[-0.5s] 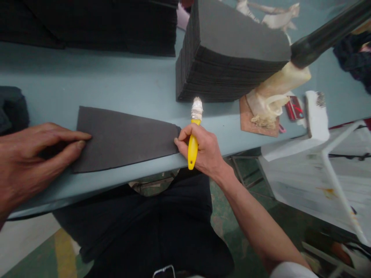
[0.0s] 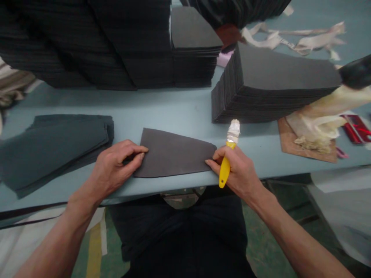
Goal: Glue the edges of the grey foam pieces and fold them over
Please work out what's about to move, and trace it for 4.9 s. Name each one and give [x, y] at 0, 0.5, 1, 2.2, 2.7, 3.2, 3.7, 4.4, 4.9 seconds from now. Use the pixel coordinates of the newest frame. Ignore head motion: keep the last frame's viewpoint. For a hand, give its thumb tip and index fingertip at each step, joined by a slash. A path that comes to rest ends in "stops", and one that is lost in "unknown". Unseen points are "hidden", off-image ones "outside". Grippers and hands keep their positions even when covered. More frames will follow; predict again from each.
yellow-handled glue brush: [230, 151] [225, 151] [220, 153] [190, 149] [207, 153] stops
left hand: [143, 155]/[148, 153] [143, 154]/[147, 152] [142, 155]/[148, 151] [177, 159]/[179, 141] [176, 160]/[178, 141] [191, 170]/[192, 141] [181, 171]/[170, 135] [178, 170]/[165, 136] [152, 160]/[138, 133]
right hand: [208, 160]/[215, 163] [209, 159]/[207, 162] [210, 158]/[206, 164] [180, 157]/[173, 156] [196, 161]/[191, 160] [195, 160]/[191, 159] [196, 161]/[192, 159] [193, 165]/[193, 161] [193, 166]/[192, 160]

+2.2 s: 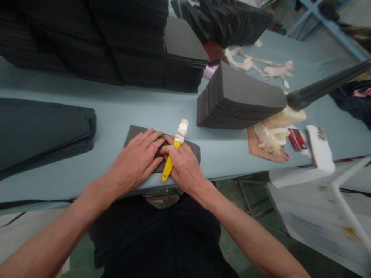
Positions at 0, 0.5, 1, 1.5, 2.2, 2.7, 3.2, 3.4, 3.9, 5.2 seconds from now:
yellow-handled glue brush: [176, 148] [191, 153] [190, 153] [191, 153] [191, 154] [192, 153] [193, 154] [193, 153] [196, 154] [195, 151]
grey foam piece: [163, 151] [163, 151] [160, 153] [162, 152] [163, 155] [156, 153] [158, 154] [156, 154] [155, 155] [147, 133]
dark green fabric piece: [38, 133] [38, 133] [38, 133] [38, 133] [38, 133] [38, 133] [17, 137] [14, 136] [100, 145] [148, 155]
left hand: [162, 158]/[165, 141] [162, 158]/[164, 141] [176, 168]/[177, 141] [166, 169]/[157, 135] [163, 169]/[152, 136] [138, 158]/[124, 130] [53, 147]/[42, 140] [37, 144]/[42, 147] [93, 161]/[100, 152] [108, 156]/[108, 158]
right hand: [165, 155]/[159, 155] [181, 160]/[176, 159] [180, 160]/[176, 159] [181, 160]/[177, 159] [178, 164]/[178, 160] [177, 165]/[177, 159] [178, 165]/[178, 160] [178, 165]/[178, 160] [177, 163]/[179, 161] [179, 155]/[183, 157]

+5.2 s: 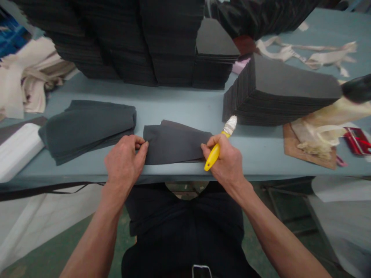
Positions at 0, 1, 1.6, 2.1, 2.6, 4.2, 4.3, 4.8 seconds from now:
yellow-handled glue brush: [221, 143] [242, 145] [242, 147] [242, 145] [243, 145] [290, 169] [312, 167] outside
dark green fabric piece: [176, 144] [191, 144] [187, 143] [189, 141] [192, 143] [219, 133] stops
left hand: [144, 143]/[144, 145] [161, 139]/[163, 137] [162, 137]/[162, 134] unknown
right hand: [205, 146]/[209, 149] [221, 148]/[229, 150] [225, 150]/[229, 153] [227, 151]/[228, 152] [226, 152]/[228, 152] [266, 165]/[269, 168] [280, 161]/[288, 162] outside

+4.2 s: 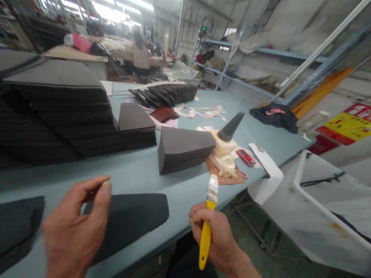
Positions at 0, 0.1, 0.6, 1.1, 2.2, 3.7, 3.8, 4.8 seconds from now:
yellow-handled glue brush: [209, 216] [215, 211] [231, 157] [213, 141] [210, 135] [188, 111] [183, 111] [195, 114]
left hand: [102, 189]/[104, 177] [134, 174]/[137, 169] [177, 140]/[181, 141] [172, 137]/[180, 140] [170, 138]/[182, 142] [195, 153]/[182, 148] stops
right hand: [195, 218]/[194, 225] [199, 212]/[200, 216] [241, 144]/[216, 148] [210, 133]/[204, 140] [202, 132]/[201, 140] [182, 102]/[183, 115] [177, 102]/[179, 115] [186, 109]/[195, 122]

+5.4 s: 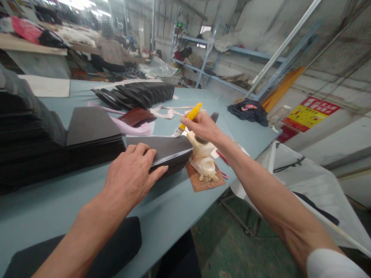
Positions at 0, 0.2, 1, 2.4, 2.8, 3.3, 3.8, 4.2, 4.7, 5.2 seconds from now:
yellow-handled glue brush: [188, 120] [192, 120] [217, 134] hidden [199, 229] [156, 259] [178, 258] [145, 255] [145, 225] [145, 221]
grey foam piece: [161, 148] [161, 148] [161, 148] [128, 157] outside outside outside [48, 269] [80, 250] [92, 250]
left hand: [163, 166]/[152, 158] [162, 166]/[152, 157] [154, 167]/[152, 154] [85, 198]/[80, 203] outside unknown
right hand: [176, 118]/[186, 127] [183, 120]/[191, 127] [210, 128]/[205, 136] unknown

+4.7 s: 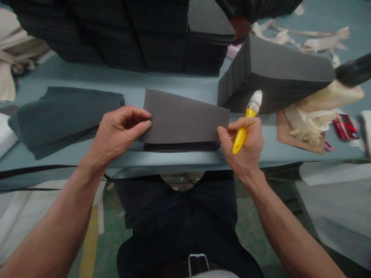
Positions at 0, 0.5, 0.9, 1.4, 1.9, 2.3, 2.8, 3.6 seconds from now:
yellow-handled glue brush: [248, 121] [240, 122] stops
grey foam piece: [184, 120] [185, 127] [185, 129] stops
left hand: [152, 124]/[150, 118] [155, 129]/[155, 124] [156, 129]/[158, 127] [157, 128]/[158, 126] [158, 132]/[158, 130] [158, 133]/[158, 132] stops
right hand: [218, 128]/[233, 129] [216, 132]/[228, 132] stops

